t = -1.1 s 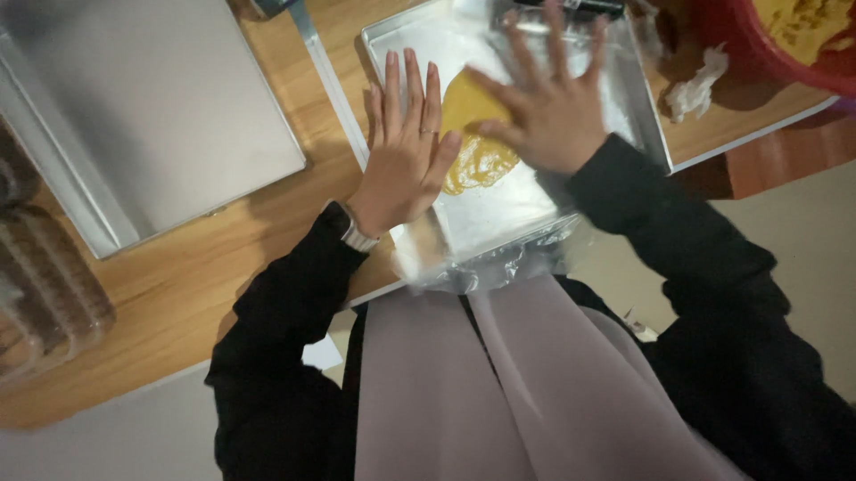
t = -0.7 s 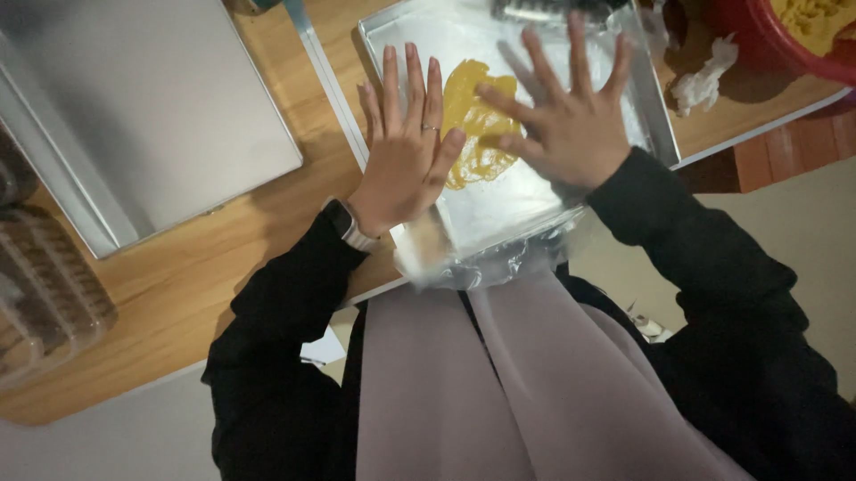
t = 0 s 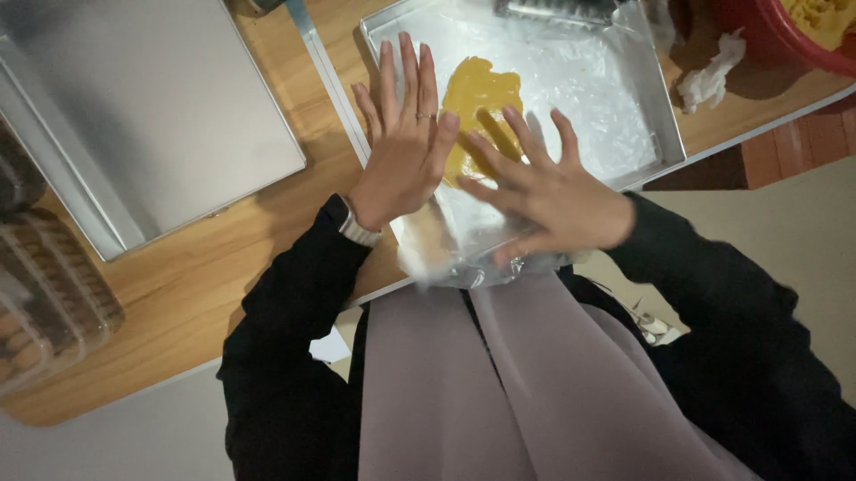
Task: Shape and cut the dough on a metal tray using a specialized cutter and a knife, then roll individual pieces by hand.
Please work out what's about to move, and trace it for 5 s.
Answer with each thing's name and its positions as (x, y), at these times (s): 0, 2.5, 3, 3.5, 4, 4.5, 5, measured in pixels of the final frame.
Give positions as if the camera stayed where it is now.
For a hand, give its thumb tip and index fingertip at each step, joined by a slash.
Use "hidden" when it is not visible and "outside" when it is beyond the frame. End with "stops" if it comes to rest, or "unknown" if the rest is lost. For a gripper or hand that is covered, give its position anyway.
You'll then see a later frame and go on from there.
clear plastic sheet: (535, 158) (736, 23) (751, 50) stops
metal dough cutter with black handle: (559, 8) (559, 8) (577, 26) (534, 88) (509, 101) stops
left hand: (451, 111)/(424, 44) (431, 133)/(408, 63) stops
right hand: (495, 261)/(456, 174) (700, 19)/outside (615, 14)/(615, 5) (552, 87)/(544, 66) (525, 95)/(507, 71) (528, 91)/(512, 67) (530, 95)/(517, 69)

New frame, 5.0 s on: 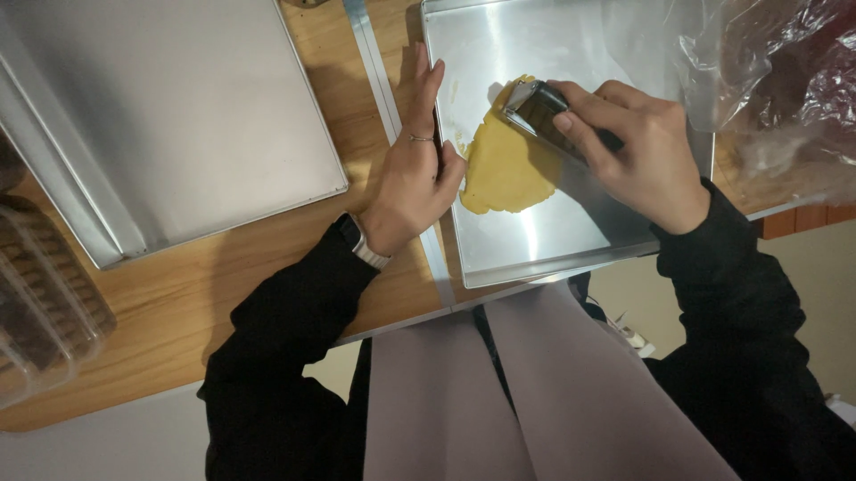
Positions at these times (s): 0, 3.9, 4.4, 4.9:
right hand: (564, 115)/(552, 85) (588, 139)/(584, 143) (580, 125)/(573, 133) (582, 121)/(581, 137)

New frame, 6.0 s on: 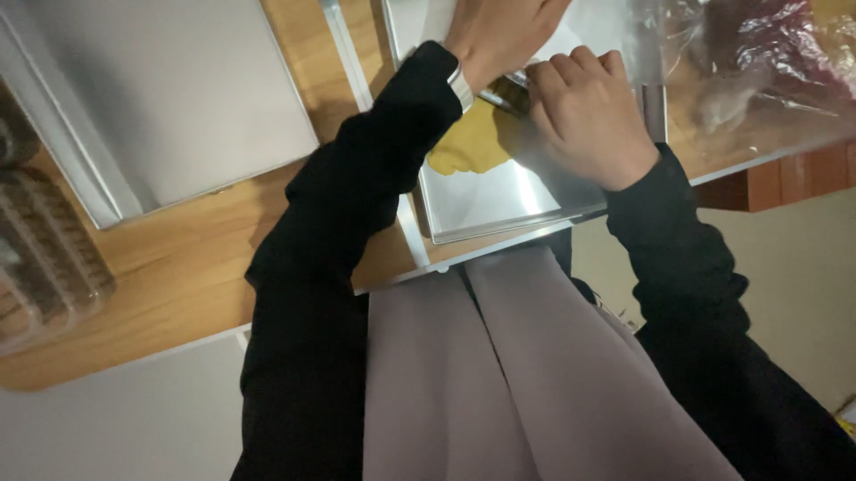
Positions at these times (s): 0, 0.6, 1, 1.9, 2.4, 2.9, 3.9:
metal dough cutter with black handle: (511, 91) (480, 82) (481, 74) (483, 68) (482, 71) (487, 72) (501, 59)
square metal tray: (528, 100) (511, 103) (512, 94) (525, 95) stops
left hand: outside/(536, 20) (399, 49)/outside (403, 46)/outside (403, 50)/outside (399, 54)/outside (400, 42)/(406, 10) (404, 37)/outside
right hand: (540, 98)/(539, 92) (477, 85)/(502, 69) (485, 77)/(509, 69) (484, 66)/(513, 60) (481, 69)/(508, 60) (483, 71)/(510, 60) (502, 40)/(517, 32)

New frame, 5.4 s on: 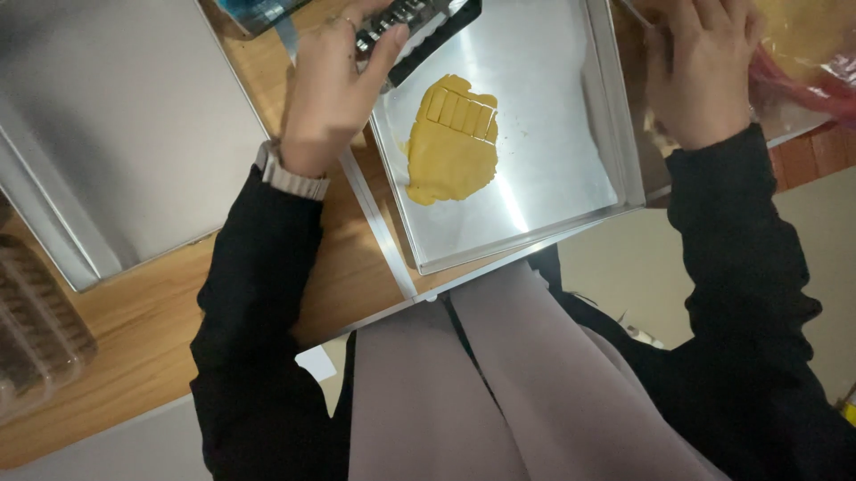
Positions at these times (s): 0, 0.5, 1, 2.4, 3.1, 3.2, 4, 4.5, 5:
small knife: (639, 16) (627, 35) (614, 56) (554, 99) (552, 96) (552, 95) (548, 114) (555, 109) (546, 135)
right hand: (662, 28)/(655, 4) outside/(654, 10) (622, 83)/(622, 61) (584, 76)/(546, 85) (580, 72)/(545, 80) (582, 69)/(546, 81) (574, 107)/(537, 92) (593, 103)/(558, 99) (574, 144)/(541, 123)

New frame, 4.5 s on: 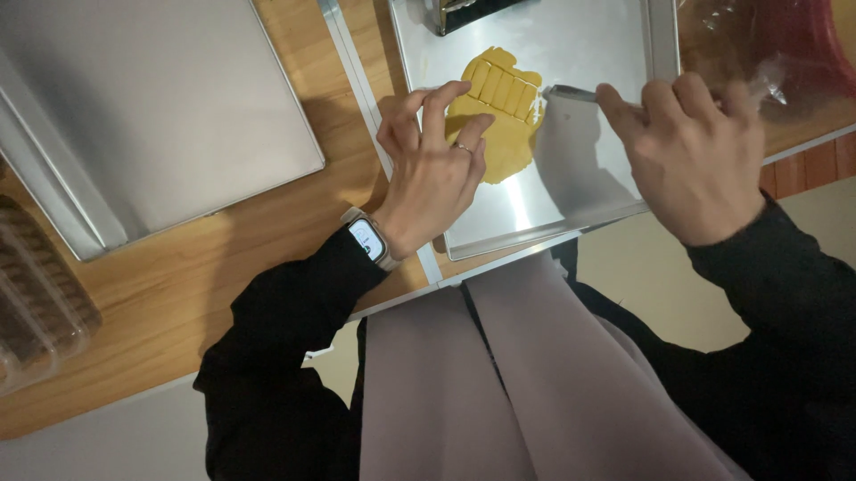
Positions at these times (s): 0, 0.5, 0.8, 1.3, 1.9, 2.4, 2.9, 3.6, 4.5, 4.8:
small knife: (606, 100) (593, 129) (577, 159) (644, 116) (596, 93) (589, 103) (601, 112) (599, 128) (568, 164) (565, 162)
square metal tray: (542, 108) (542, 108) (542, 108) (542, 108) (533, 123) (542, 123) (561, 122) stops
left hand: (470, 144)/(487, 125) (481, 143)/(490, 123) (520, 154)/(516, 113) (554, 162)/(526, 120) (543, 171)/(526, 135) (527, 179)/(528, 137) (528, 171)/(508, 163) (533, 178)/(510, 145) (509, 157)/(529, 123) (511, 153)/(526, 119)
right hand: (650, 97)/(611, 90) (624, 141)/(589, 114) (615, 170)/(570, 142) (690, 141)/(653, 111) (621, 112)/(602, 85) (619, 119)/(596, 89) (621, 127)/(607, 101) (626, 133)/(608, 116) (612, 188)/(573, 157) (610, 196)/(569, 157)

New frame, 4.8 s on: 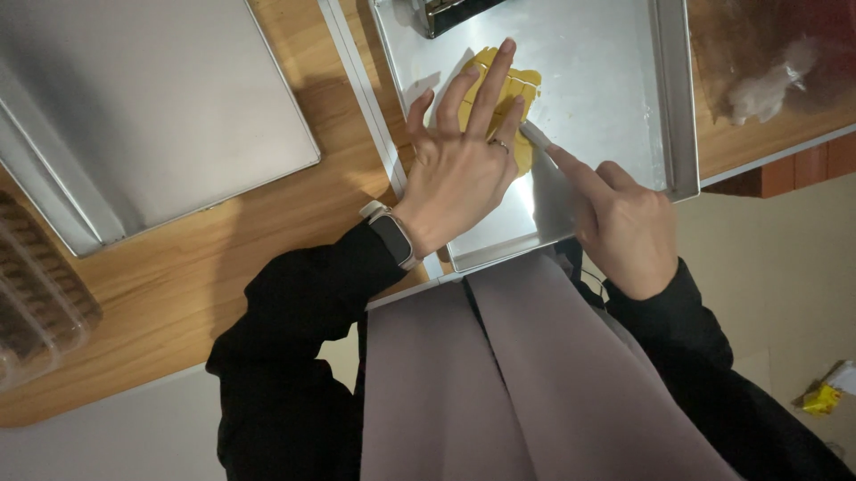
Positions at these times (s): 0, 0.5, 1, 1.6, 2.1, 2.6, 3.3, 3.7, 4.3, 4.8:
left hand: (498, 143)/(514, 108) (498, 145)/(514, 108) (499, 144)/(510, 106) (502, 144)/(511, 105) (489, 141)/(512, 104) (481, 141)/(512, 108) (484, 136)/(521, 103) (470, 134)/(506, 116) (471, 132)/(509, 114) (498, 103)/(512, 106)
right hand: (600, 188)/(557, 147) (601, 192)/(559, 146) (596, 193)/(556, 145) (596, 191)/(557, 148) (595, 186)/(559, 143) (592, 185)/(557, 139) (586, 180)/(555, 134) (584, 187)/(552, 138) (580, 185)/(551, 139) (591, 189)/(557, 141)

